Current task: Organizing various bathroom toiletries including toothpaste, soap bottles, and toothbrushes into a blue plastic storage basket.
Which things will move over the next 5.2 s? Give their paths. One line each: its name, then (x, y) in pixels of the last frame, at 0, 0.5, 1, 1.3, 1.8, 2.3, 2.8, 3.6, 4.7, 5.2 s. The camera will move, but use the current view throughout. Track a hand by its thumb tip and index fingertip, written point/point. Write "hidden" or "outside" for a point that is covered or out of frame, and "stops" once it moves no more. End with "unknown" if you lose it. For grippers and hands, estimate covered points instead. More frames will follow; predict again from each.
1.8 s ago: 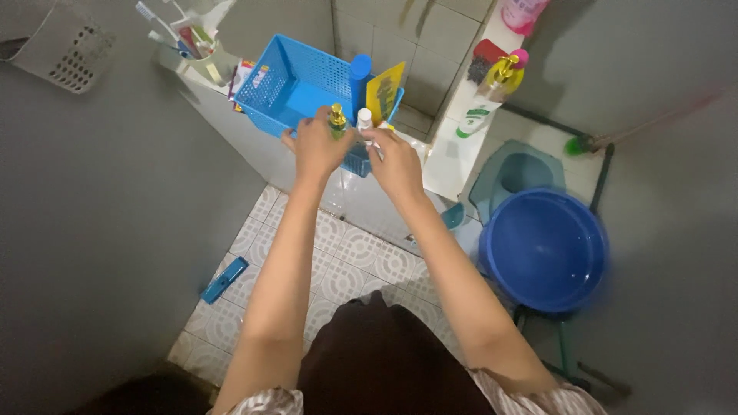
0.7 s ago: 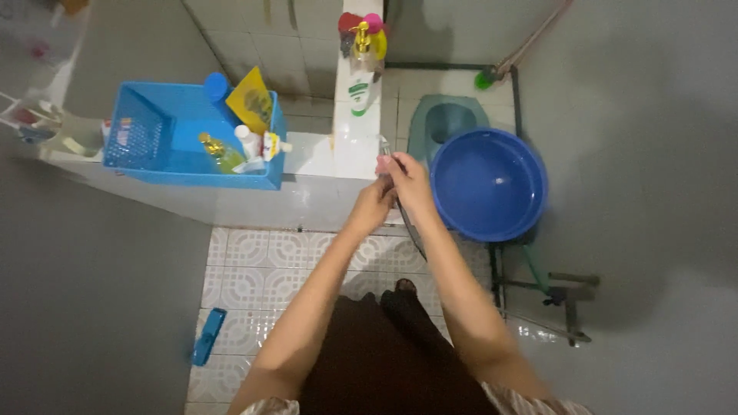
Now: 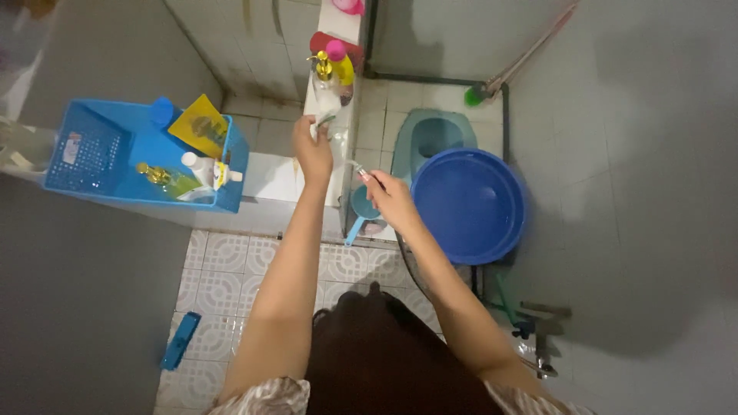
white and green tube: (324, 122) (345, 164) (330, 204) (322, 211) (315, 222) (314, 227) (340, 216) (327, 223) (323, 235) (327, 233)
flexible metal hose: (406, 261) hidden hidden hidden hidden hidden (400, 325) (398, 310) (343, 218) (350, 215)
left hand: (322, 125)/(316, 119) (351, 162)/(350, 160) (327, 177)/(342, 190) (326, 191)/(336, 191) (320, 199)/(326, 190) (313, 197)/(329, 209) (351, 206)/(347, 194) (339, 208)/(338, 197) (319, 209)/(327, 230) (327, 216)/(333, 224)
right hand: (366, 177)/(362, 184) (362, 177)/(359, 182) (352, 202)/(350, 206) (337, 211)/(339, 214) (322, 228)/(327, 230) (336, 235)/(339, 233) (351, 233)/(352, 232) (352, 225)/(348, 225) (328, 206)/(340, 234) (335, 207)/(336, 214)

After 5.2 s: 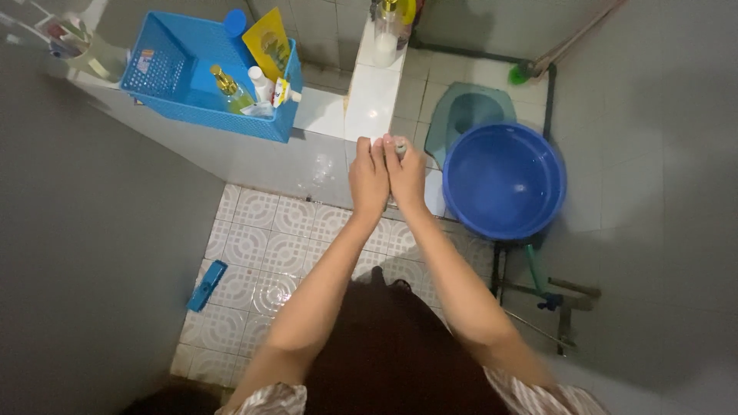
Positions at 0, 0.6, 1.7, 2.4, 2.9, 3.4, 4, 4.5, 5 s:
white and green tube: (379, 156) (391, 150) (384, 137) (381, 146) (377, 158) (369, 170) (357, 151) (362, 146) (356, 146)
flexible metal hose: (400, 148) (417, 138) (404, 142) (399, 144) (394, 147) (410, 229) (411, 229) (412, 229) (419, 231)
left hand: (379, 143)/(382, 154) (398, 157)/(398, 151) (378, 145)/(388, 151) (369, 150)/(380, 156) (365, 153)/(373, 158) (372, 146)/(385, 152) (370, 151)/(353, 131) (366, 133)/(372, 146) (359, 140)/(360, 129)
right hand: (387, 135)/(385, 146) (403, 126)/(399, 147) (387, 131)/(396, 136) (383, 126)/(388, 158) (381, 129)/(380, 145) (378, 130)/(377, 148) (382, 129)/(379, 129) (374, 153)/(371, 134) (362, 145)/(360, 134)

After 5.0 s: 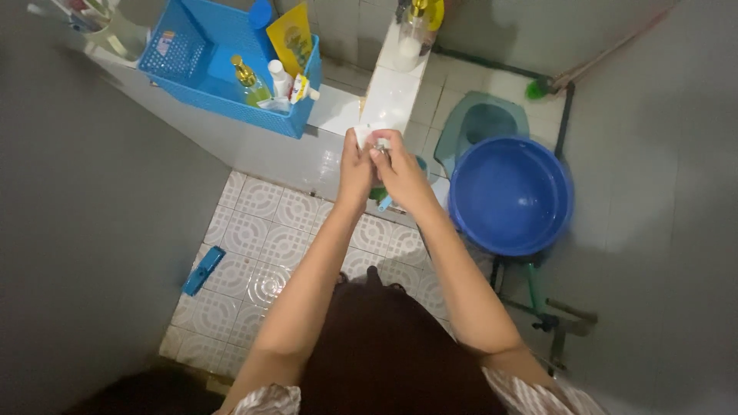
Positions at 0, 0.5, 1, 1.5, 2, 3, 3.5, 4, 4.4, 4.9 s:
white and green tube: (369, 150) (340, 140) (246, 109) (179, 41) (253, 71) (266, 73) stops
clear bottle of white soap with gold pump: (412, 37) (412, 37) (412, 37) (412, 37) (412, 37) (412, 37) (411, 33) (412, 33) (403, 88) (415, 156)
flexible metal hose: (424, 243) (405, 224) (367, 201) (299, 109) (304, 100) (395, 189) (432, 205) (437, 206) (453, 229) (470, 238)
left hand: (373, 145)/(375, 134) (344, 141)/(344, 132) (245, 111)/(237, 102) (172, 54)/(170, 44) (245, 63)/(253, 60) (330, 77)/(330, 61) (418, 58)/(394, 27) (423, 47)/(402, 23) (413, 91)/(396, 94) (413, 113)/(422, 130)
right hand: (376, 151)/(375, 138) (351, 137)/(351, 129) (310, 112)/(304, 113) (281, 99)/(278, 99) (294, 100)/(290, 96) (366, 106)/(358, 100) (415, 125)/(410, 122) (419, 134)/(412, 133) (426, 136)/(420, 128) (429, 137)/(421, 124)

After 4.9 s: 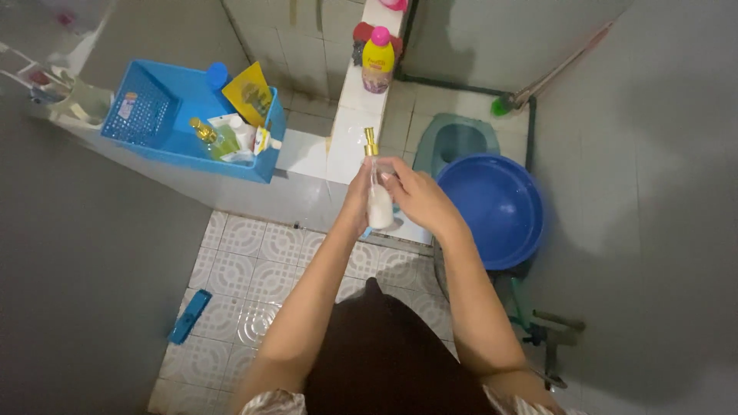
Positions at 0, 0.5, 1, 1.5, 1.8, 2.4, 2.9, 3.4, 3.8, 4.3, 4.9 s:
clear bottle of white soap with gold pump: (378, 194) (382, 198) (372, 209) (367, 200) (374, 199) (371, 225) (369, 204) (368, 197) (361, 174) (360, 179) (369, 182)
flexible metal hose: (437, 271) (419, 278) (410, 264) (408, 276) (408, 268) (403, 258) (400, 247) (409, 285) (408, 281) (407, 277) (407, 272)
left hand: (374, 151)/(387, 163) (363, 179)/(373, 175) (356, 199)/(368, 201) (372, 209)/(356, 179) (355, 184)/(370, 187) (356, 195)/(391, 220) (367, 198)/(366, 189) (377, 200)/(362, 185) (341, 170)/(361, 167) (373, 188)/(349, 168) (388, 197)/(369, 179)
right hand: (386, 177)/(379, 164) (362, 182)/(389, 170) (379, 172)/(382, 176) (376, 167)/(381, 197) (361, 175)/(375, 183) (358, 189)/(361, 189) (370, 165)/(358, 167) (384, 157)/(386, 194) (350, 186)/(374, 157) (380, 175)/(387, 172) (389, 166)/(382, 187)

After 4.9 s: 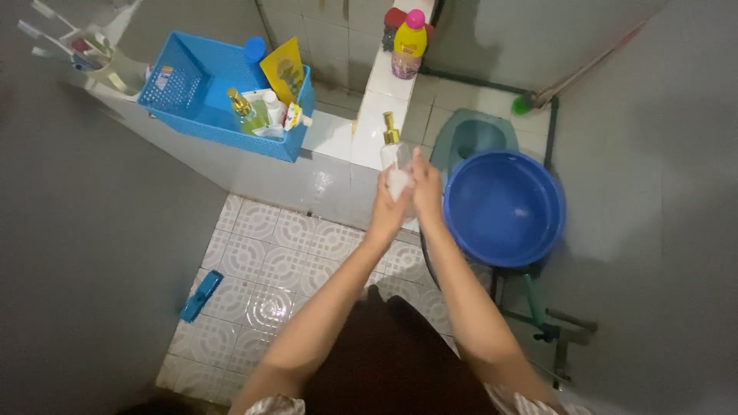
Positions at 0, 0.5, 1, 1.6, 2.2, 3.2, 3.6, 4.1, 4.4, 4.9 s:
clear bottle of white soap with gold pump: (395, 166) (382, 158) (378, 166) (363, 165) (366, 181) (382, 170) (384, 179) (385, 206) (386, 183) (376, 208)
flexible metal hose: (427, 258) (420, 259) (399, 192) (389, 187) (419, 256) (401, 160) (418, 250) stops
left hand: (414, 182)/(395, 164) (403, 172)/(377, 158) (363, 166)/(384, 167) (360, 158)/(374, 166) (379, 182)/(361, 157) (383, 176)/(370, 161) (389, 200)/(368, 173) (407, 211)/(392, 178) (398, 196)/(380, 177) (382, 180)/(395, 181)
right hand: (416, 152)/(406, 173) (407, 167)/(400, 170) (379, 184)/(391, 185) (372, 183)/(381, 182) (382, 184)/(377, 170) (380, 149)/(386, 158) (373, 156)/(385, 164) (378, 177)/(386, 181) (372, 159)/(385, 168) (384, 161)/(389, 174)

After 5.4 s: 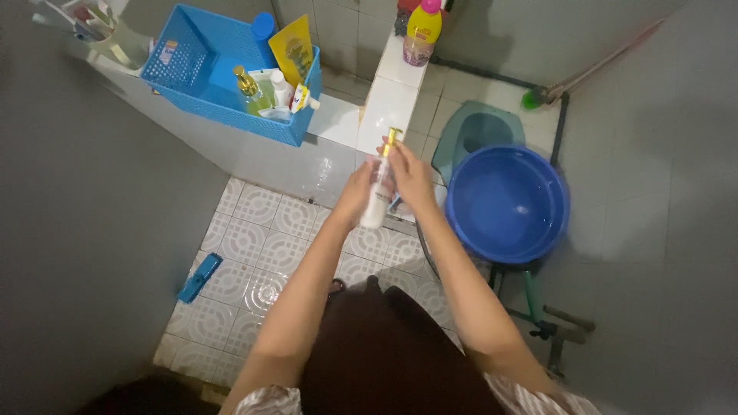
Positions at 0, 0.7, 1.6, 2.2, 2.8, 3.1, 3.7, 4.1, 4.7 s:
clear bottle of white soap with gold pump: (379, 189) (363, 162) (232, 133) (204, 70) (233, 87) stops
blue plastic basket: (232, 74) (232, 74) (232, 74) (232, 74) (232, 74) (234, 75) (286, 89) (348, 96) (355, 91)
flexible metal hose: (423, 244) hidden (354, 209) (343, 193) (343, 189) (357, 195) (400, 220) (433, 230) (453, 222)
left hand: (375, 157)/(392, 161) (377, 163)/(353, 144) (262, 127)/(212, 114) (224, 74)/(183, 55) (252, 108)/(210, 85) (252, 125)/(238, 115) (305, 141)/(293, 135) (359, 151)/(350, 144) (417, 135)/(417, 120)
right hand: (386, 144)/(388, 140) (376, 177)/(377, 187) (309, 146)/(308, 124) (295, 135)/(298, 122) (296, 135)/(297, 123) (311, 137)/(313, 124) (362, 156)/(361, 145) (411, 163)/(412, 152) (451, 142)/(453, 132)

